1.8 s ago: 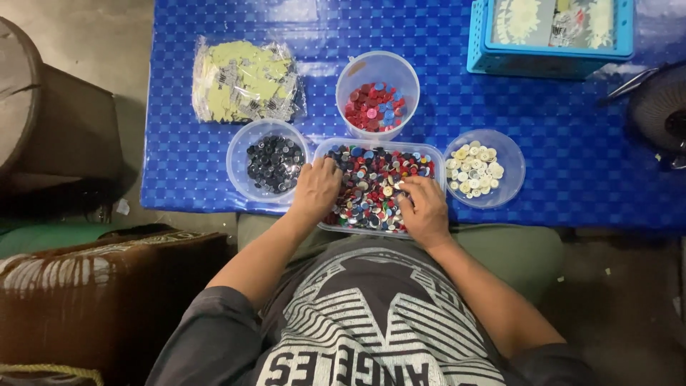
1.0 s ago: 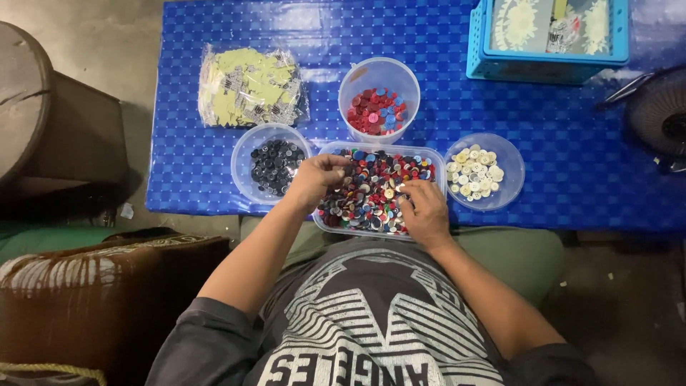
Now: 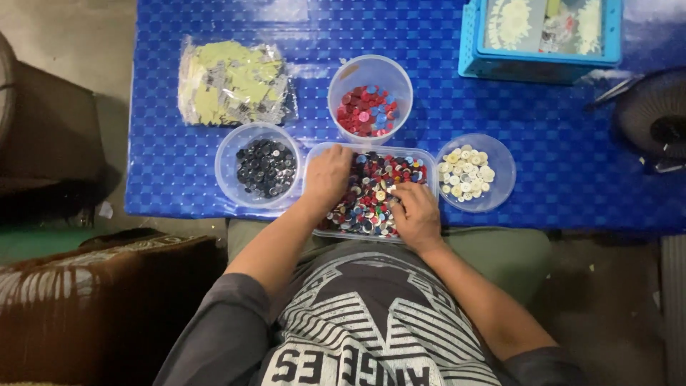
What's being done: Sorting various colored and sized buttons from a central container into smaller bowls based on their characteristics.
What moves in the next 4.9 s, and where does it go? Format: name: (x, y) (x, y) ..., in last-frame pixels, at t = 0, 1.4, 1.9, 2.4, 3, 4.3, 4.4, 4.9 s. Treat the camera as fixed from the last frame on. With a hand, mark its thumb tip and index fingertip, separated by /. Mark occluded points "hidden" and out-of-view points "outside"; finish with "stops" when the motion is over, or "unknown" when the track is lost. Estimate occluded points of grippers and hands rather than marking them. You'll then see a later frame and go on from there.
dark round button: hidden hidden hidden hidden (378, 196) (386, 129) (377, 124) hidden
left hand: (346, 162)/(345, 162) (337, 180)/(338, 174) (329, 193)/(327, 192) (335, 199)/(338, 198) (335, 200)/(337, 196) (336, 204)/(340, 199) (335, 204)/(340, 199) (342, 206)/(341, 197)
right hand: (393, 201)/(392, 194) (390, 199)/(391, 193) (378, 218)/(375, 216) (352, 192)/(344, 185) (383, 201)/(375, 193) (384, 127)/(390, 133) (381, 123)/(381, 128) (370, 177)/(378, 179)

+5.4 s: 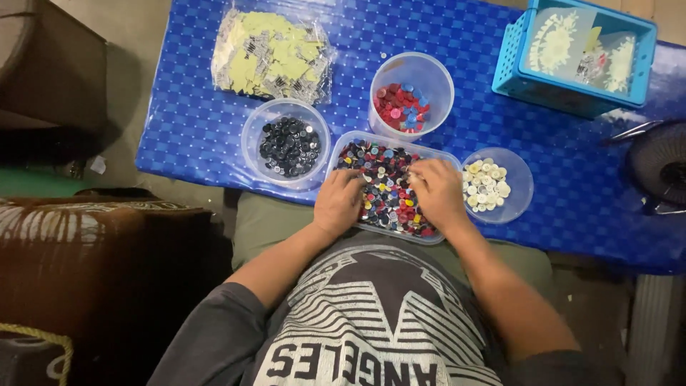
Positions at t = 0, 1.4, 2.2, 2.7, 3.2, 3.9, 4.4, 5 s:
left hand: (359, 189)/(362, 183) (370, 186)/(372, 181) (372, 193)/(371, 183) (375, 187)/(374, 183) (386, 191)/(380, 192) (371, 197)/(369, 194) (374, 191)/(373, 185) (380, 182)/(374, 179)
right hand: (412, 175)/(410, 170) (423, 196)/(419, 193) (391, 165)/(387, 159) (395, 199)/(398, 200) (420, 192)/(418, 189) (386, 173)/(385, 166) (423, 190)/(424, 183) (421, 195)/(422, 189)

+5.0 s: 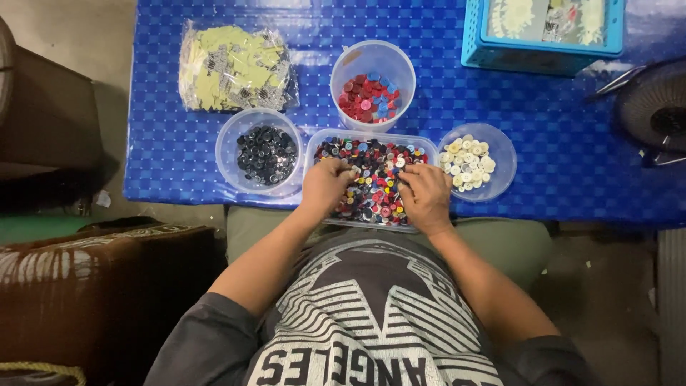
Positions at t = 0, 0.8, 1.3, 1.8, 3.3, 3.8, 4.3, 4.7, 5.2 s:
dark grey button: (353, 172) (349, 171) (343, 165) (340, 167) hidden hidden hidden hidden hidden
left hand: (358, 177)/(353, 175) (349, 171)/(346, 166) (337, 157)/(343, 163) (328, 157)/(338, 161) (245, 140)/(249, 140) (352, 195)/(344, 175) (350, 176)/(351, 171) (349, 170)/(352, 168) (338, 177)/(341, 169)

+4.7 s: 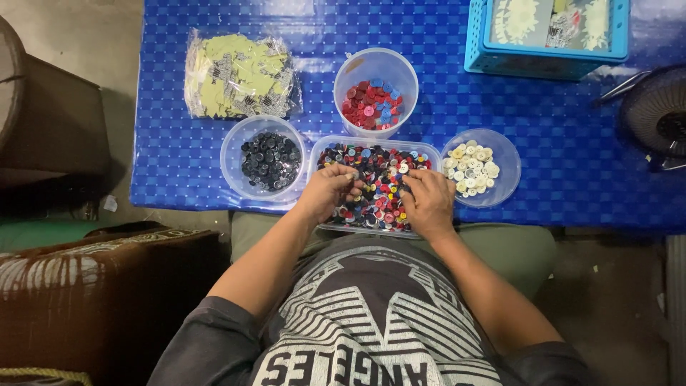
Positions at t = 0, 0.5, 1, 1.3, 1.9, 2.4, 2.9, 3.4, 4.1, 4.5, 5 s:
dark blue-grey button: hidden hidden hidden (384, 183) (391, 184) (398, 183) (370, 188) (361, 195) (337, 187) (322, 181) (319, 176)
left hand: (353, 175)/(356, 173) (342, 181)/(345, 174) (344, 186)/(346, 177) (343, 185)/(345, 179) (344, 186)/(346, 179) (343, 187)/(345, 180) (367, 184)/(373, 185) (347, 167)/(374, 183) (324, 161)/(347, 168) (293, 158)/(331, 162) (288, 158)/(324, 160)
right hand: (402, 190)/(405, 180) (392, 187)/(393, 178) (374, 187)/(374, 185) (388, 189)/(382, 182) (397, 190)/(391, 180) (405, 183)/(394, 175) (382, 198)/(374, 186) (395, 185)/(385, 174) (401, 191)/(399, 183) stops

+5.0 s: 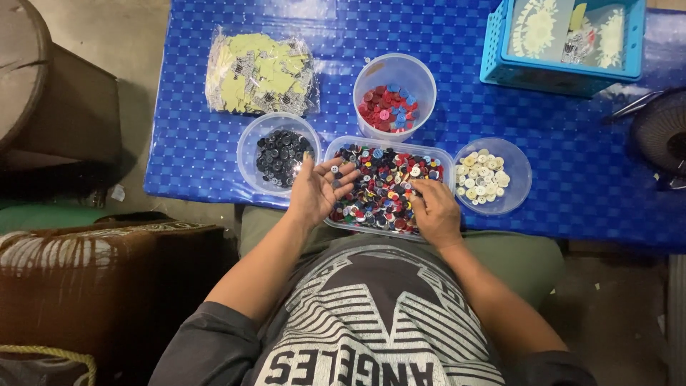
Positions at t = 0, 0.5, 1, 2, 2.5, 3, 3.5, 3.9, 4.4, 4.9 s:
black round button: hidden hidden hidden hidden (385, 188) (405, 188) (381, 191) (370, 195) hidden hidden
left hand: (305, 156)/(340, 160) (324, 158)/(336, 156) (346, 175)/(353, 164) (358, 190)/(359, 175) (359, 189)/(359, 175) (358, 189)/(360, 176) (383, 174)/(395, 187) (356, 165)/(385, 178) (376, 188)/(379, 179) (378, 188)/(385, 182)
right hand: (410, 194)/(412, 186) (411, 195)/(413, 187) (410, 195)/(412, 186) (377, 185)/(374, 163) (388, 198)/(379, 189) (403, 196)/(399, 180) (387, 198)/(380, 187) (405, 188)/(399, 177) stops

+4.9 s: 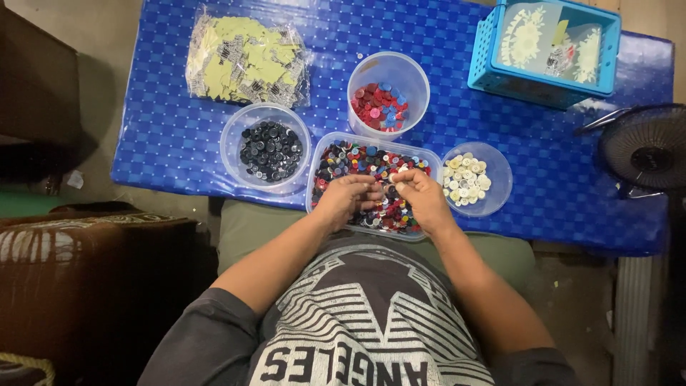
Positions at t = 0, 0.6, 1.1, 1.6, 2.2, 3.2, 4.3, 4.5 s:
left hand: (368, 186)/(375, 180) (357, 165)/(381, 179) (299, 142)/(272, 121) (360, 211)/(355, 207) (352, 192)/(349, 190) (330, 167)/(331, 158) (345, 162)/(345, 165) (347, 167)/(348, 171)
right hand: (399, 185)/(393, 175) (403, 183)/(395, 175) (412, 186)/(407, 179) (400, 217)/(393, 220) (402, 170)/(408, 174) (392, 169)/(397, 174) (403, 189)/(407, 180) (402, 189)/(408, 181)

